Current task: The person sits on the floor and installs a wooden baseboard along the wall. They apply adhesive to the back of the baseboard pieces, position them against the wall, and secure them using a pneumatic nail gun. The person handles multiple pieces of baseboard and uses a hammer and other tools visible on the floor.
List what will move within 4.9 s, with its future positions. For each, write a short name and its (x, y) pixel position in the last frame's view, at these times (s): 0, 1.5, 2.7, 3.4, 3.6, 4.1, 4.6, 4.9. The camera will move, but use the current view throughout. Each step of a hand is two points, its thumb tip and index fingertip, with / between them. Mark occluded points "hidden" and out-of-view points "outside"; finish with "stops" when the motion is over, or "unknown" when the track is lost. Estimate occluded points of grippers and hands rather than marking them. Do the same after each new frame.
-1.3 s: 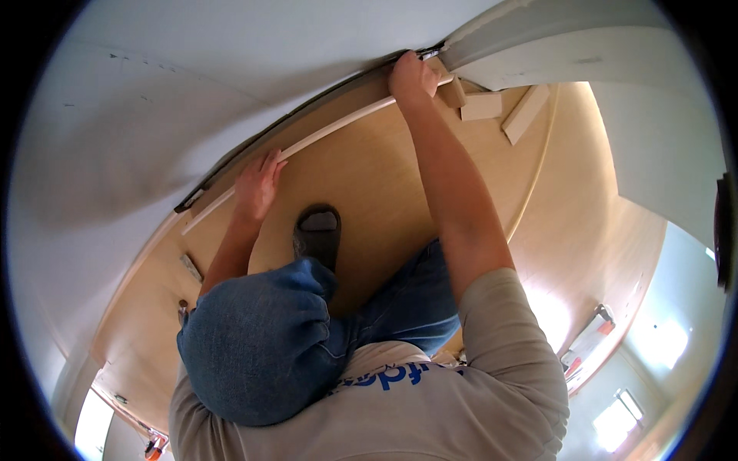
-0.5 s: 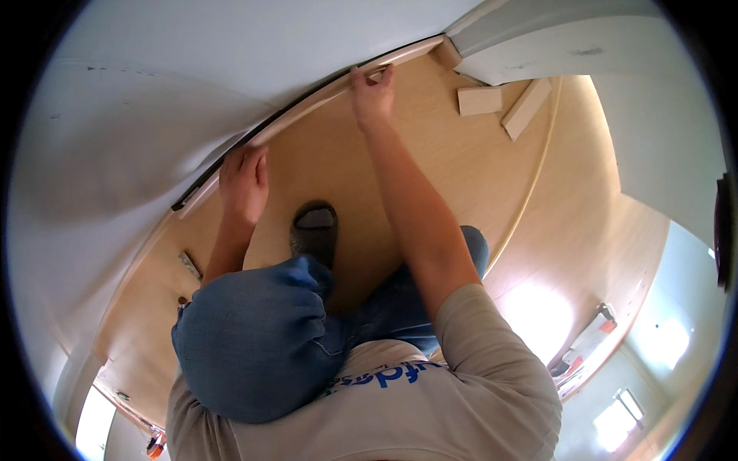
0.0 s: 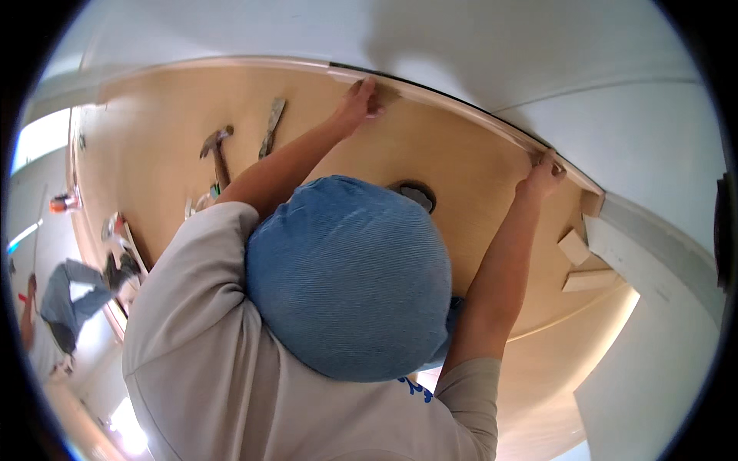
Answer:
long wooden baseboard: (475, 118) (484, 119) (493, 90) (484, 108) (487, 113) (476, 117) stops
silver pneumatic nail gun: hidden hidden (398, 392) (460, 391) (529, 352) (480, 179) stops
left hand: (369, 79)/(377, 90) (373, 72)/(386, 81) (383, 54)/(392, 59) (361, 62)/(371, 69) (366, 63)/(373, 69) (357, 71)/(361, 83) stops
right hand: (553, 151)/(559, 157) (548, 152)/(545, 151) (410, 395)/(416, 400) (465, 384)/(464, 385) (508, 352)/(527, 342) (469, 200)/(474, 167) (472, 194)/(476, 164) (473, 195)/(478, 164)

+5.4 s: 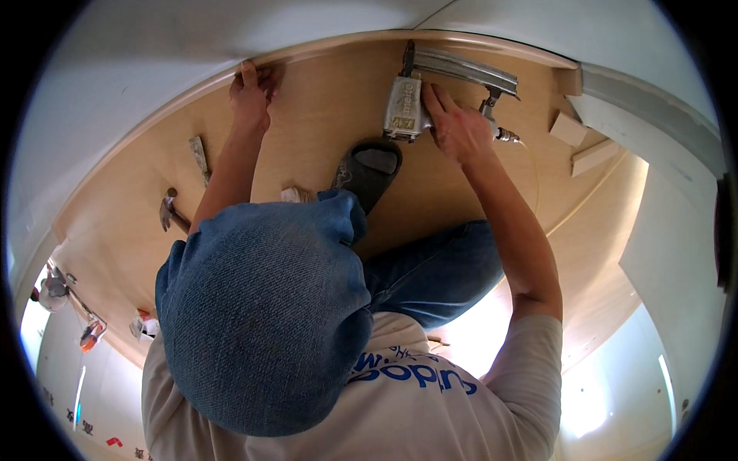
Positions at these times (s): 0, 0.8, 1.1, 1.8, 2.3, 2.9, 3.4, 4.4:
long wooden baseboard: (404, 36) (411, 31) (407, 35) (412, 34) (418, 29) (400, 36) (398, 32) (391, 28)
silver pneumatic nail gun: (438, 95) (443, 102) (455, 136) (461, 127) (461, 120) (455, 128) (439, 94) (467, 153)
left hand: (245, 61)/(260, 69) (244, 58)/(259, 67) (245, 64)/(260, 69) (264, 46)/(272, 58) (275, 51)/(284, 60) (364, 57)/(384, 37) (356, 55)/(384, 37) (351, 51)/(371, 29)
right hand: (437, 120)/(426, 86) (441, 126)/(430, 92) (454, 159)/(448, 131) (455, 158)/(468, 125) (457, 161)/(472, 132) (444, 146)/(449, 113) (432, 110)/(429, 83) (461, 171)/(463, 138)

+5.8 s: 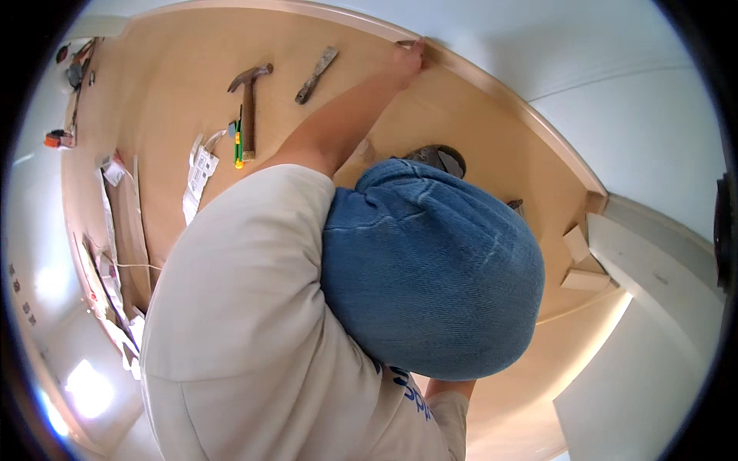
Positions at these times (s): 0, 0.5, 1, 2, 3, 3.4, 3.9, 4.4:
long wooden baseboard: (521, 108) (520, 107) (528, 111) (503, 102) (506, 103) (508, 102) (509, 105) (503, 96)
silver pneumatic nail gun: (514, 206) (524, 227) (533, 245) (417, 94) (407, 88) (426, 106) (474, 186) (468, 177)
left hand: (421, 41)/(419, 50) (425, 38)/(413, 47) (392, 59)/(392, 48) (389, 50)/(399, 45) (382, 50)/(391, 45) (388, 51)/(398, 45) (380, 62)/(372, 65) (395, 46)/(385, 45)
right hand: (484, 229)/(518, 217) (481, 235)/(513, 219) (495, 257)/(519, 231) (408, 124)/(416, 86) (403, 108)/(408, 79) (417, 137)/(426, 99) (460, 210)/(479, 178) (451, 203)/(474, 172)

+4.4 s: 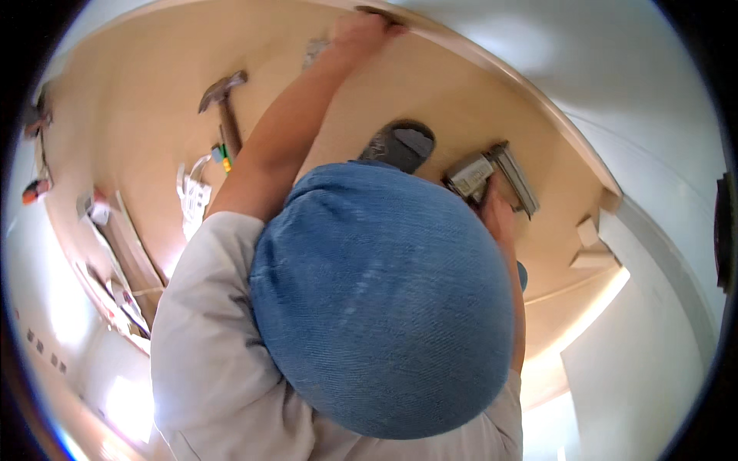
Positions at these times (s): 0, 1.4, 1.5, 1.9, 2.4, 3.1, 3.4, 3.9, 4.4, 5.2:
long wooden baseboard: (533, 92) (539, 96) (546, 103) stops
silver pneumatic nail gun: (491, 177) (496, 167) (499, 172) (532, 229) (541, 262) (546, 255) (550, 252) (573, 332) (590, 320) (587, 305)
left hand: (403, 29)/(388, 24) (445, 61)/(441, 61) (438, 52)/(436, 54) (306, 78)/(303, 65) (367, 63)/(366, 49) (508, 446)/(532, 457) (524, 388)/(577, 391) (569, 336)/(627, 324) (535, 252)/(540, 244) (523, 156)/(511, 163)
right hand: (474, 204)/(498, 172) (478, 200)/(498, 165) (477, 199)/(497, 166) (517, 243)/(530, 217) (525, 262)/(547, 254) (538, 255)/(554, 246) (526, 261)/(551, 249) (563, 359)/(582, 332) (580, 344)/(599, 327) (568, 298)/(568, 292)

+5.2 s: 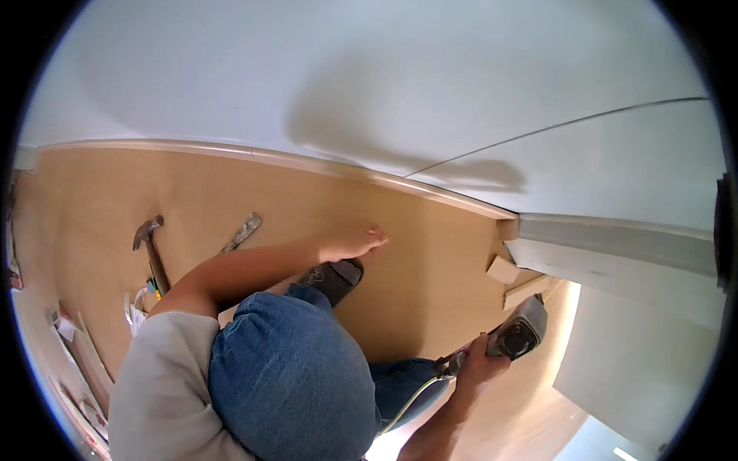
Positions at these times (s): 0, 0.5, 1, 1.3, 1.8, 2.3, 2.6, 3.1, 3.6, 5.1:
silver pneumatic nail gun: (507, 337) (415, 242) stops
left hand: (386, 235)/(381, 246) (398, 205)/(396, 206) (408, 208)/(407, 202) stops
right hand: (480, 341)/(481, 335) (410, 268)/(410, 235) (409, 258)/(412, 230) stops

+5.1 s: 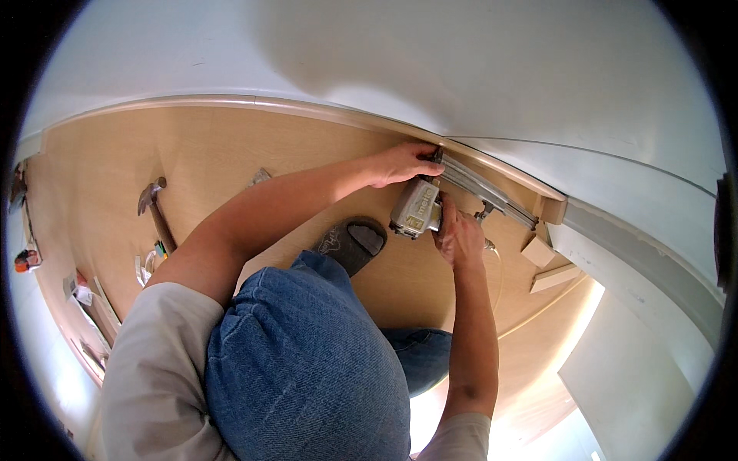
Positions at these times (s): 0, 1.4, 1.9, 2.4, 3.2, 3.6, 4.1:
silver pneumatic nail gun: (446, 203) (428, 271) stops
left hand: (445, 169)/(445, 164) (430, 143)/(410, 155) (426, 140)/(405, 152) (322, 120)/(327, 128) (321, 126)/(322, 131) (339, 137)/(335, 130) (365, 177)/(365, 166)
right hand: (438, 223)/(444, 198) (404, 290)/(431, 262) stops

